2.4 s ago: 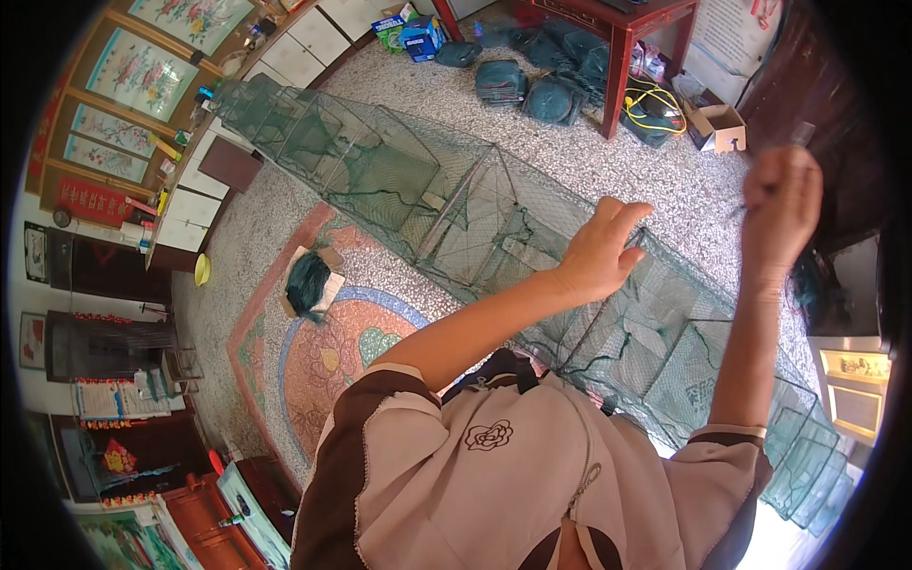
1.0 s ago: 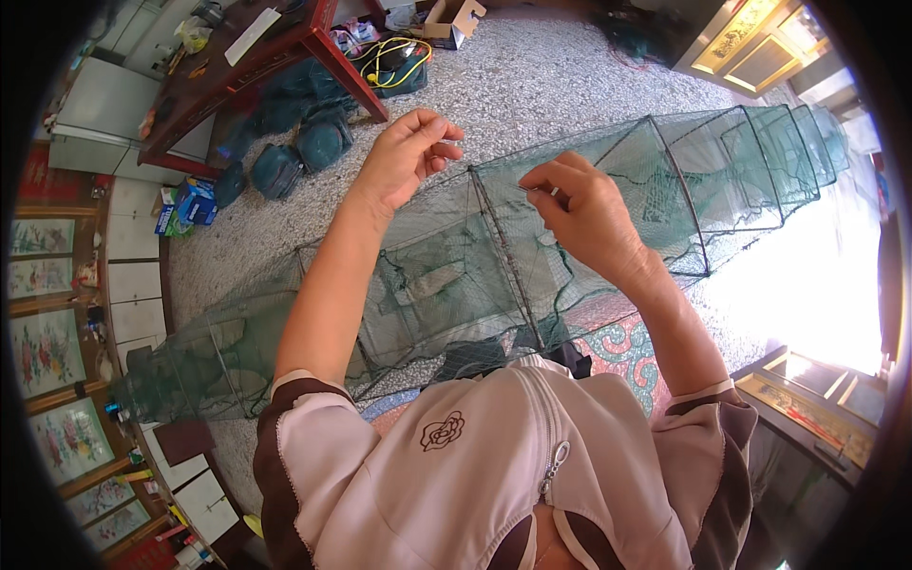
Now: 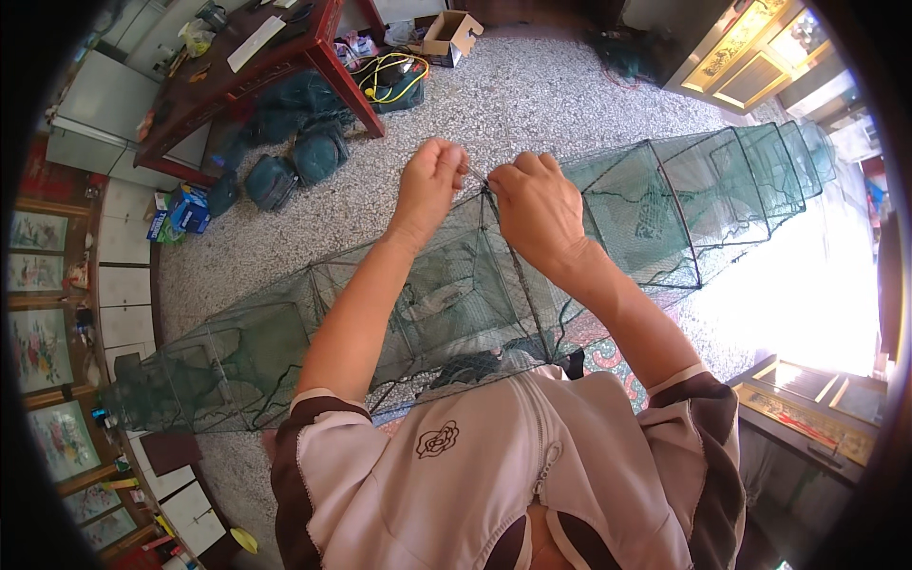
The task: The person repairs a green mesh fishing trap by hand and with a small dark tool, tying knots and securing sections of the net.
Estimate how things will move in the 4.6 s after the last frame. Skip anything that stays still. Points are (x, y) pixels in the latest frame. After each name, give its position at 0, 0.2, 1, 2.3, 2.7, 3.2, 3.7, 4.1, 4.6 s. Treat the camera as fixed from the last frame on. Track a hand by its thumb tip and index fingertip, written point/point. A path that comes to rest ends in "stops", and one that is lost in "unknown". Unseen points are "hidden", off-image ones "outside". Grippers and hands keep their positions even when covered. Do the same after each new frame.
small dark netting needle: (484, 188) (491, 174) hidden (496, 191) (494, 167) (497, 81) (751, 65) (583, 196) (552, 204)
left hand: (463, 149)/(471, 159) (440, 138)/(448, 145) (491, 170)/(494, 180) (485, 165)/(489, 172) (475, 149)/(478, 152) (486, 170)/(490, 166) (518, 183)/(517, 181) (499, 135)/(500, 146) (493, 141)/(497, 151)
right hand: (500, 189)/(499, 181) (473, 170)/(478, 168) unknown

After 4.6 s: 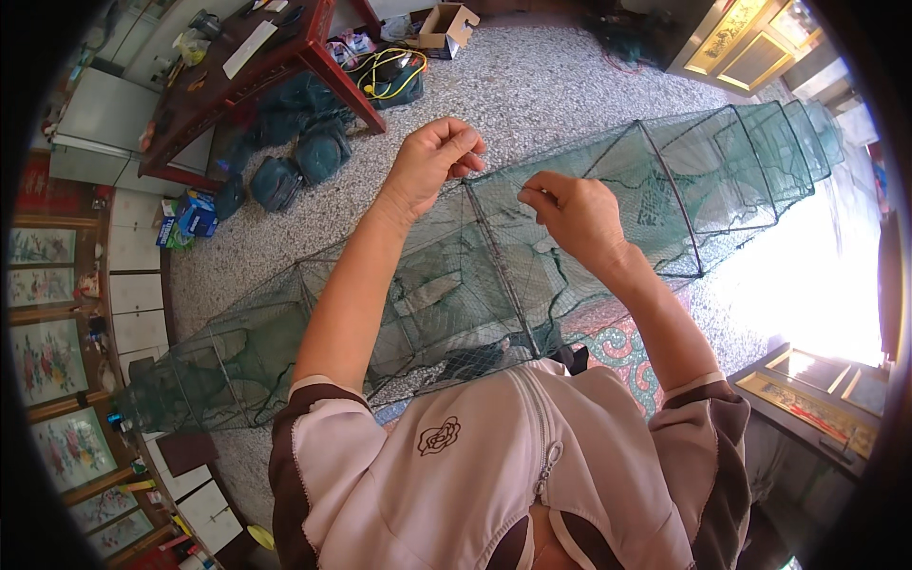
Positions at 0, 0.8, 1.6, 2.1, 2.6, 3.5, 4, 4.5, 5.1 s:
small dark netting needle: (539, 194) (491, 177) (481, 150) (571, 48) (724, 19) (559, 188) (507, 172) (520, 172) (731, 55)
left hand: (474, 134)/(478, 143) (489, 147)/(492, 151) (463, 130)/(472, 139) (493, 155)/(494, 158) (513, 173)/(508, 177) (487, 123)/(492, 136) (502, 141)/(506, 149) (490, 119)/(498, 131) (514, 142)/(509, 146)
right hand: (525, 195)/(530, 194) (505, 182)/(519, 190) (481, 156)/(486, 154) outside unknown

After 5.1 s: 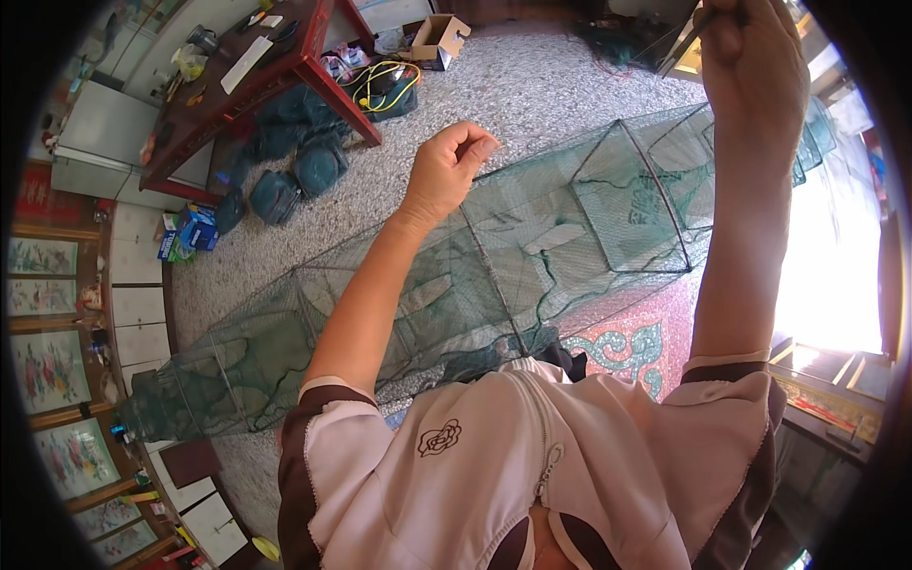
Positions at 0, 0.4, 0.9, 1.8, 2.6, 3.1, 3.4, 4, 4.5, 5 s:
small dark netting needle: (691, 38) (690, 70) (564, 184) (505, 169) (492, 113) (622, 60) (653, 85) (563, 181) (512, 163) (491, 143)
left hand: (497, 145)/(493, 149) (512, 158)/(509, 159) (485, 115)/(487, 125) (505, 142)/(504, 147) (488, 129)/(491, 127) (514, 145)/(514, 145) (512, 134)/(514, 143) (495, 111)/(497, 124) (512, 136)/(507, 147) (475, 113)/(478, 126)

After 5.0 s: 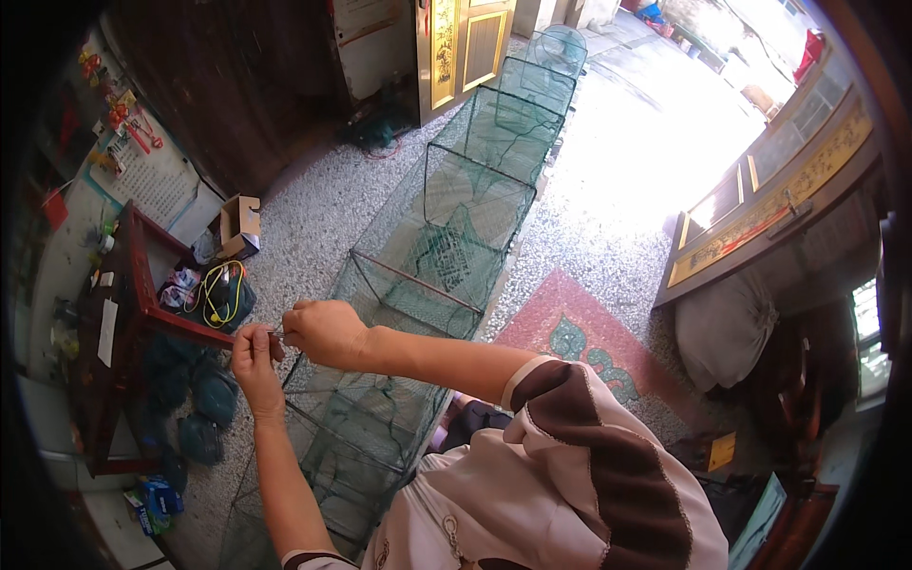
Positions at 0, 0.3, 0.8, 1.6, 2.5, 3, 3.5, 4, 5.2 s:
small dark netting needle: (285, 339) (223, 365) (269, 281) (354, 323) (301, 320) (274, 307) (299, 248) (354, 315) (319, 321)
left hand: (258, 327)/(268, 334) (264, 342)/(266, 333) (294, 324)/(296, 320) (284, 307)/(291, 312) (285, 308)/(294, 313) (290, 309)/(297, 312) (318, 321)/(319, 319) (298, 299)/(303, 304) (303, 302)/(308, 307)
right hand: (295, 340)/(296, 333) (244, 356)/(242, 347) (251, 211)/(248, 219) (347, 329)/(351, 326) (307, 327)/(310, 321) (257, 293)/(259, 291) (280, 206)/(277, 209) (346, 321)/(349, 318) (326, 319)/(333, 313)

